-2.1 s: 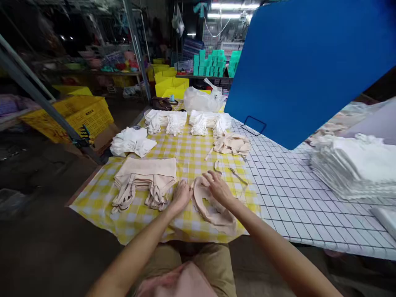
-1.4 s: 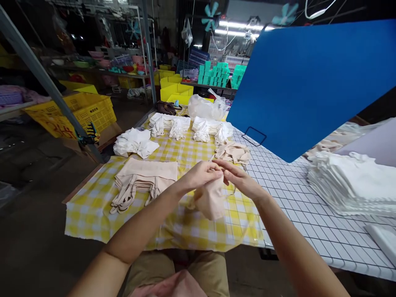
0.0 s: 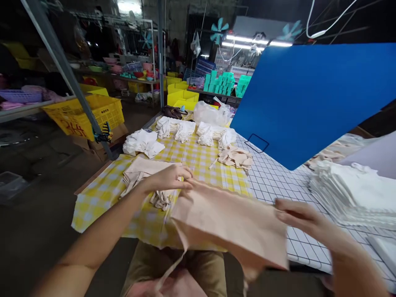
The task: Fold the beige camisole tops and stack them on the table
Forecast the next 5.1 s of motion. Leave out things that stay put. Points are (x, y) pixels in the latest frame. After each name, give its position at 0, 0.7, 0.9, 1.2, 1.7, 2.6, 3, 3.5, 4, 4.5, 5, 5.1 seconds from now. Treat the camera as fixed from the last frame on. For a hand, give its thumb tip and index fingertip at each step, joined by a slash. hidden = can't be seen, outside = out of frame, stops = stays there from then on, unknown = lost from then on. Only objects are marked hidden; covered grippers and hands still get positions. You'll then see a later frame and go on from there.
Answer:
beige camisole top: (230, 224) (212, 195) (213, 194) (213, 194) (213, 194) (213, 194) (211, 195) stops
left hand: (195, 190)/(187, 191) (190, 183)/(195, 171) (197, 195)/(199, 183) (199, 202)/(198, 189) (237, 235)/(235, 213) (238, 237)/(235, 214) (238, 221)/(237, 207) (238, 217)/(238, 221) (234, 220)/(232, 225) (237, 204)/(239, 202) stops
right hand: (280, 220)/(294, 230) (236, 191)/(232, 183) (226, 199)/(224, 190) (239, 213)/(238, 206) (226, 244)/(220, 248) (270, 244)/(273, 256) (264, 214)/(265, 223) (242, 198)/(238, 190) (240, 198)/(235, 190) (239, 192)/(233, 191) stops

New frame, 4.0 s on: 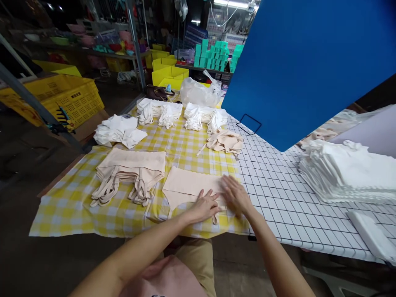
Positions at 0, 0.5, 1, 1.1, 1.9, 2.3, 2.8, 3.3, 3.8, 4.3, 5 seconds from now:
left hand: (220, 209)/(218, 214) (224, 192)/(227, 190) (222, 193)/(226, 187) (222, 193)/(226, 187) (215, 179)/(217, 174) (214, 177)/(215, 181) stops
right hand: (228, 186)/(223, 177) (226, 179)/(221, 178) (228, 182)/(222, 181) (228, 182)/(222, 181) (221, 178)/(221, 182) (219, 179)/(218, 181) (216, 179)/(216, 181) stops

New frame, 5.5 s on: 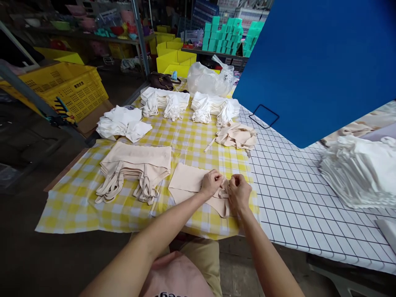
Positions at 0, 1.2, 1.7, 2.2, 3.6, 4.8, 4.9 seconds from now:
beige camisole top: (196, 181) (195, 181) (196, 182) (208, 186) (207, 190) (200, 183) (199, 182)
left hand: (221, 177)/(223, 182) (221, 176)/(223, 180) (223, 178)/(229, 177) (198, 180)/(203, 169) (259, 234)/(259, 242) (217, 193)/(218, 194) (217, 192)/(218, 193)
right hand: (232, 178)/(230, 180) (233, 178)/(231, 181) (273, 182)/(274, 183) (237, 180)/(235, 179) (271, 230)/(265, 228) (231, 200)/(229, 201) (229, 199)/(226, 199)

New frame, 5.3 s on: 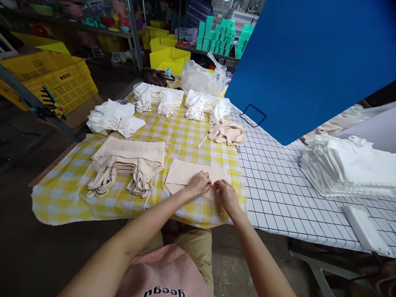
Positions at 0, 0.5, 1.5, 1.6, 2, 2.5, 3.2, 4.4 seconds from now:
beige camisole top: (193, 174) (193, 174) (199, 180) (197, 181) (198, 179) (186, 185) (188, 185) (191, 183)
left hand: (210, 186)/(209, 187) (209, 185)/(209, 187) (188, 195)/(196, 189) (173, 205)/(173, 215) (173, 222)/(173, 223) (140, 241)/(141, 253) (143, 237)/(146, 242) (166, 212)/(167, 216)
right hand: (218, 188)/(213, 189) (215, 186)/(210, 187) (226, 230)/(225, 224) (217, 231)/(214, 228) (188, 198)/(184, 188) (186, 202)/(181, 192) (145, 234)/(139, 230) (168, 211)/(170, 220)

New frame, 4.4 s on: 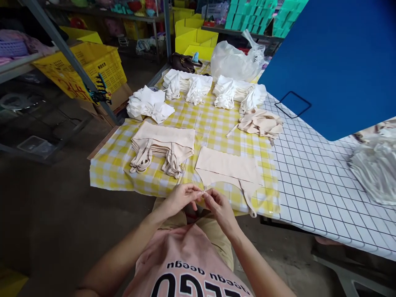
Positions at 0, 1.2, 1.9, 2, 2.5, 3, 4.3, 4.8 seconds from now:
beige camisole top: (228, 169) (232, 164) (232, 160) (233, 160) (231, 161) (231, 162) (227, 167) (246, 148)
left hand: (204, 192)/(202, 197) (217, 169)/(216, 170) (217, 168)/(216, 169) (217, 168)/(216, 169) (217, 167)/(215, 169) (215, 169)/(215, 170) (205, 155)/(203, 152) (216, 136)/(210, 135)
right hand: (204, 192)/(205, 201) (223, 170)/(220, 174) (222, 167)/(220, 170) (222, 168)/(220, 171) (222, 168)/(220, 171) (221, 170)/(222, 168) (251, 166)/(257, 168) (276, 148)/(274, 148)

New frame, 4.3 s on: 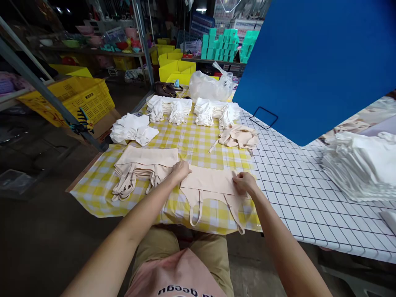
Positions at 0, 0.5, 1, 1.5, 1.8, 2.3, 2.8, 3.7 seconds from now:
beige camisole top: (212, 183) (227, 165) (217, 198) (217, 198) (218, 203) (126, 191) (135, 154) (151, 148)
left hand: (190, 173)/(188, 170) (195, 155)/(189, 154) (178, 194)/(184, 195) (179, 198)/(185, 201) (181, 194)/(187, 197) (93, 176)/(103, 172) (128, 146)/(129, 150) (155, 151)/(155, 145)
right hand: (234, 180)/(239, 180) (248, 162)/(248, 162) (245, 214)/(243, 214) (244, 214)/(239, 213) (250, 210)/(245, 210) (190, 182)/(195, 195) (176, 152)/(176, 158) (204, 145)/(207, 146)

